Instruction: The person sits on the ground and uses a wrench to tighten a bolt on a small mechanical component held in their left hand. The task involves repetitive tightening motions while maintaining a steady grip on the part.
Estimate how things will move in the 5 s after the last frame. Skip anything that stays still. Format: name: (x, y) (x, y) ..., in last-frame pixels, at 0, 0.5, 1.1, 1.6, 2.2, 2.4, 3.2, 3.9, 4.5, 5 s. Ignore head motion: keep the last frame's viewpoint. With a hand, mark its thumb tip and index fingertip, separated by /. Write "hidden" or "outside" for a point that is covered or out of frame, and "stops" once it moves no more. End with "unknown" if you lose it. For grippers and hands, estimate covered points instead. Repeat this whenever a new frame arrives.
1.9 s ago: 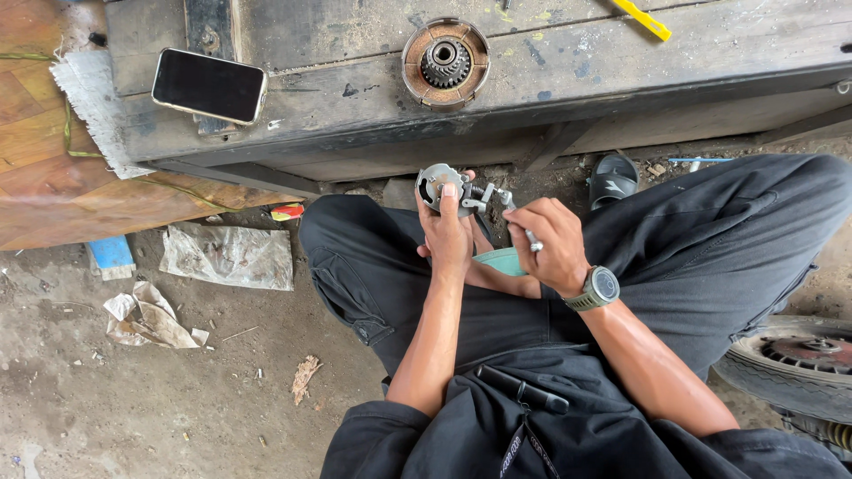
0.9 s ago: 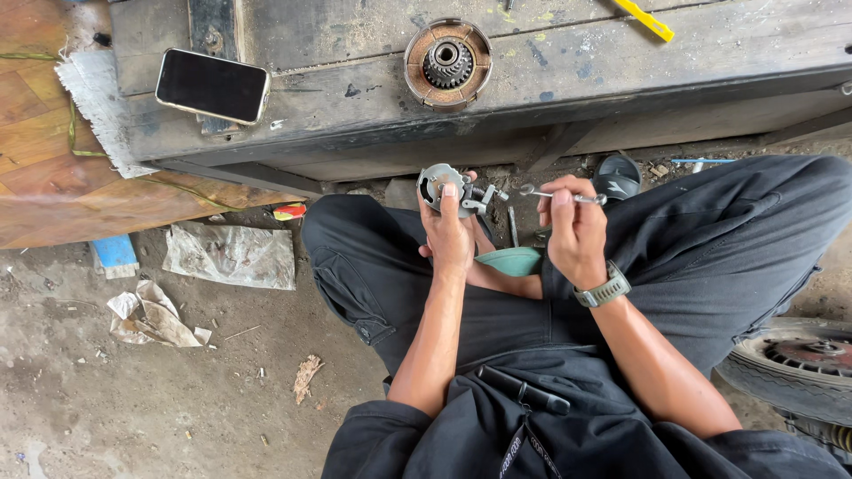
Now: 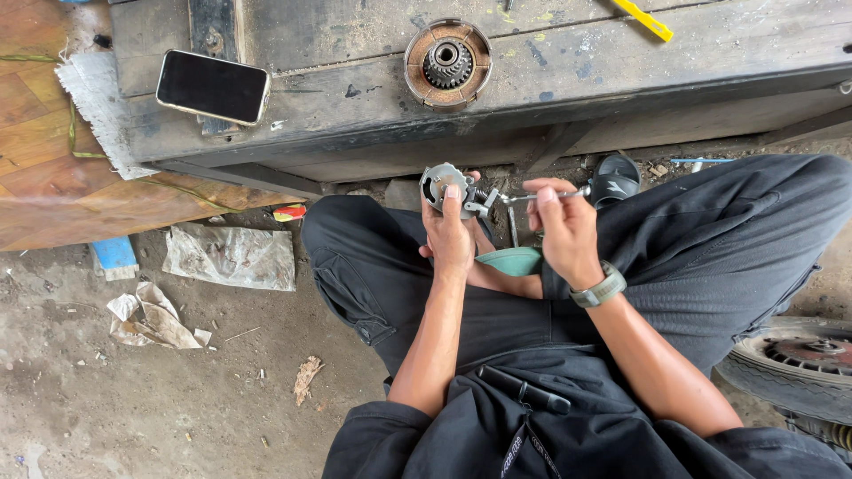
small silver wrench: (549, 196) (537, 222) (502, 233) (547, 193) (514, 231) (512, 231) (501, 226) (510, 226) (537, 199) (504, 239)
left hand: (456, 190)/(446, 174) (455, 191)/(444, 174) (456, 189)/(446, 177) (459, 189)/(446, 172) (452, 188)/(442, 176) (452, 188)/(441, 176) (449, 185)/(439, 179) (454, 184)/(445, 183) (441, 186)/(442, 174) (439, 186)/(437, 178)
right hand: (546, 193)/(526, 190) (526, 212)/(516, 208) (497, 226)/(489, 218) (550, 187)/(535, 186) (507, 229)/(498, 220) (503, 231)/(495, 222) (501, 228)/(487, 221) (500, 225)/(492, 212) (544, 191)/(530, 194) (493, 238)/(487, 229)

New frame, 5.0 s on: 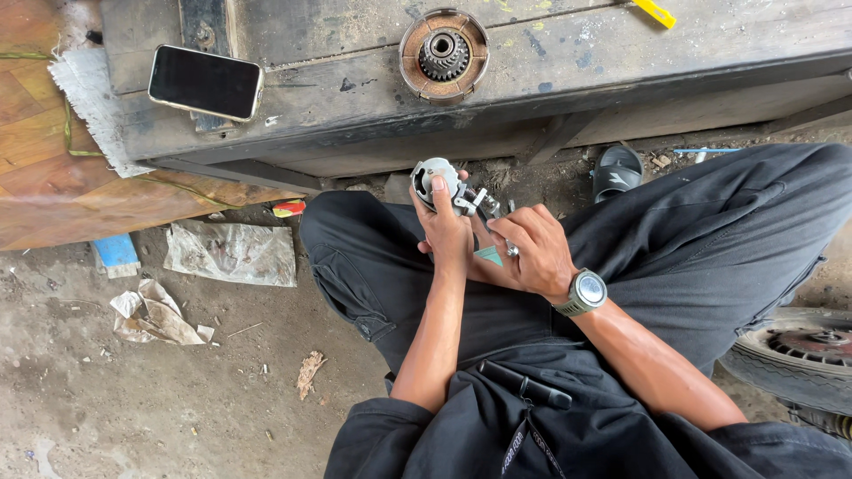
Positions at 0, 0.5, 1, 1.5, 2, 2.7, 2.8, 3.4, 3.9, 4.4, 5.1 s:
small silver wrench: (503, 234) (483, 237) (531, 195) (508, 231) (514, 221) (538, 210) (526, 217) (521, 219) (551, 188) (508, 229) (555, 183)
right hand: (492, 234)/(486, 224) (477, 236)/(473, 228) (536, 184)/(519, 190) (499, 229)/(493, 223) (506, 219)/(496, 210) (536, 201)/(521, 203) (521, 213)/(509, 209) (510, 211)/(500, 209) (553, 181)/(533, 185) (493, 228)/(491, 218) (558, 178)/(538, 182)

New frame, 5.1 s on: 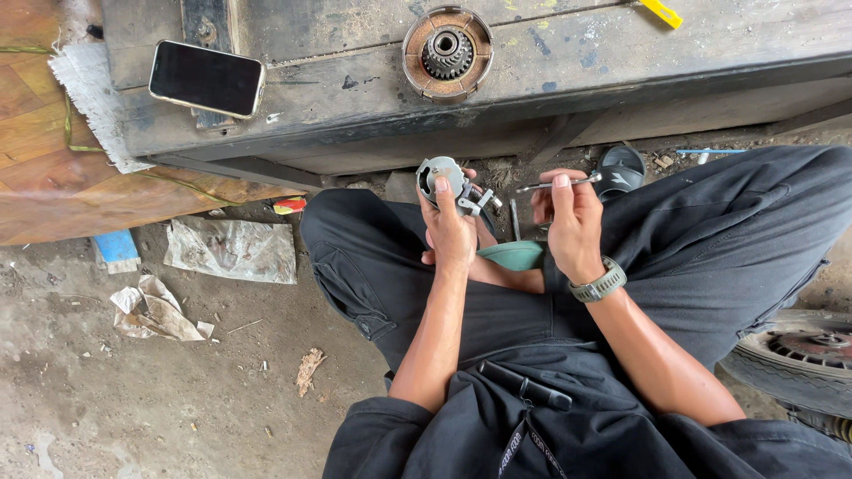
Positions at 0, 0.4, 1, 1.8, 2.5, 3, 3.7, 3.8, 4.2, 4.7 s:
small silver wrench: (558, 184) (535, 209) (525, 218) (572, 186) (540, 216) (547, 189) (525, 224) (523, 226) (515, 225) (570, 185)
right hand: (562, 178)/(541, 182) (528, 203)/(515, 197) (513, 214)/(507, 201) (572, 179)/(554, 182) (531, 211)/(520, 204) (549, 183)/(526, 193) (513, 221)/(509, 213) (510, 223)/(506, 211) (502, 221)/(497, 209) (569, 178)/(550, 184)

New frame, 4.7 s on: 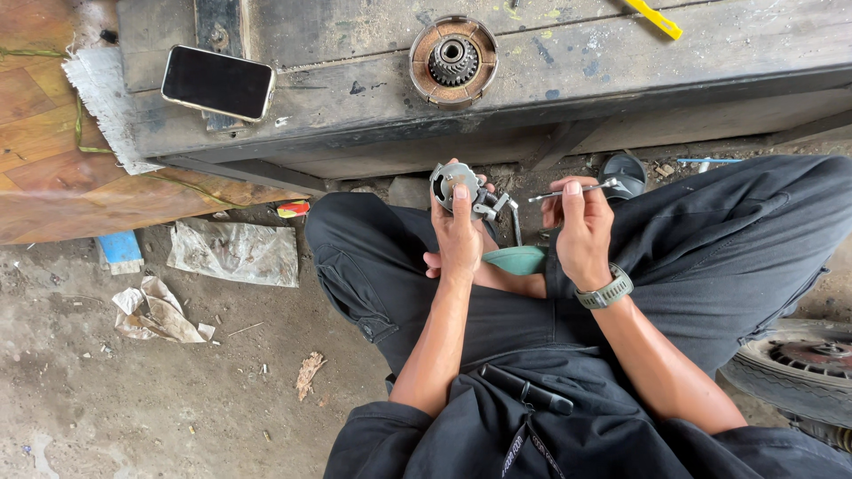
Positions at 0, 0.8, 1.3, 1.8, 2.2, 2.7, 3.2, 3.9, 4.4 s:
small silver wrench: (572, 190) (518, 229) (560, 191) (535, 222) (548, 207) (569, 201) (516, 233) (566, 188) (538, 219)
right hand: (572, 184)/(553, 190) (507, 225)/(504, 217) (559, 185)/(539, 187) (523, 217)/(517, 209) (543, 198)/(527, 193) (565, 195)/(549, 194) (503, 227)/(500, 219) (565, 182)/(544, 185) (532, 212)/(521, 205)

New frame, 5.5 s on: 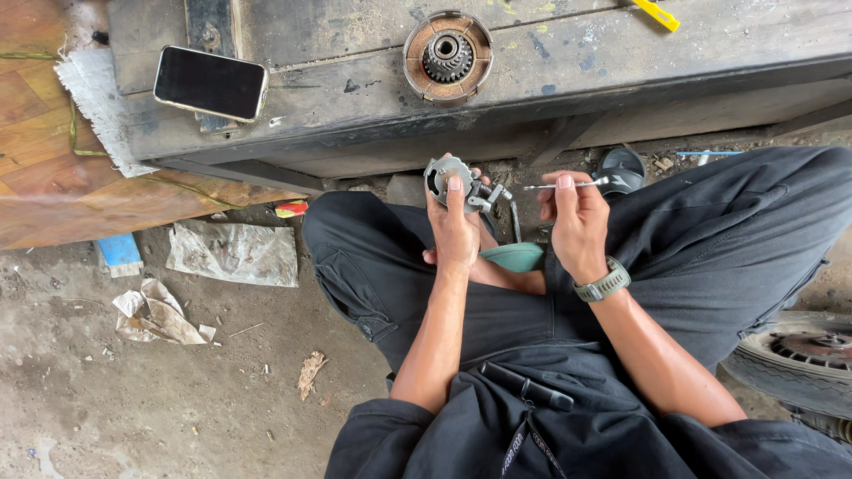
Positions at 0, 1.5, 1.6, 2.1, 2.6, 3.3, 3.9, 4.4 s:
small silver wrench: (566, 185) (556, 189) (561, 184) (537, 215) (517, 225) (549, 188) (526, 222) (546, 197)
right hand: (566, 178)/(544, 180) (551, 187)/(548, 183) (567, 181)/(555, 181) (534, 212)/(527, 204) (506, 227)/(502, 219) (557, 180)/(534, 184) (513, 219)/(508, 211) (551, 194)/(531, 190)

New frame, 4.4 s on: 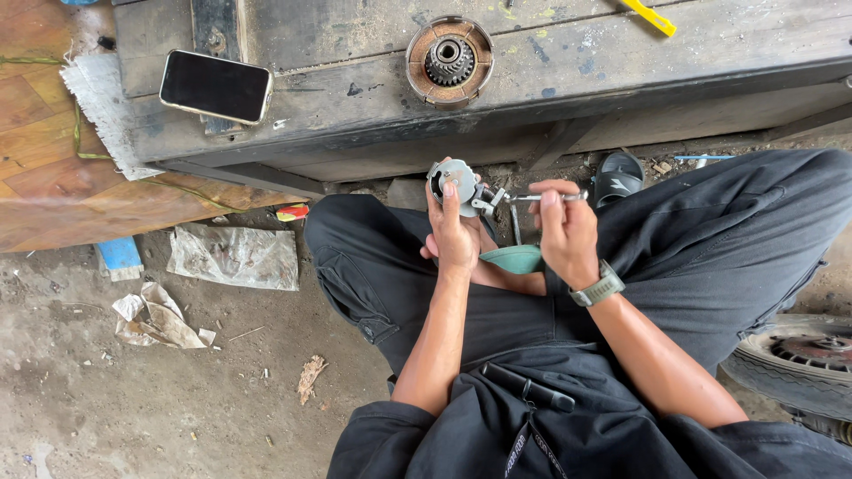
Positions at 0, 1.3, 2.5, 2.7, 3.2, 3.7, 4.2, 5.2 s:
small silver wrench: (547, 198) (550, 192) (521, 226) (519, 225) (554, 189) (532, 219) (543, 206) (526, 224)
right hand: (552, 195)/(532, 191) (556, 187)/(533, 189) (510, 225)/(504, 214) (508, 225)/(502, 213) (562, 181)/(540, 185) (523, 217)/(515, 207) (540, 198)/(525, 192) (515, 221)/(508, 210)

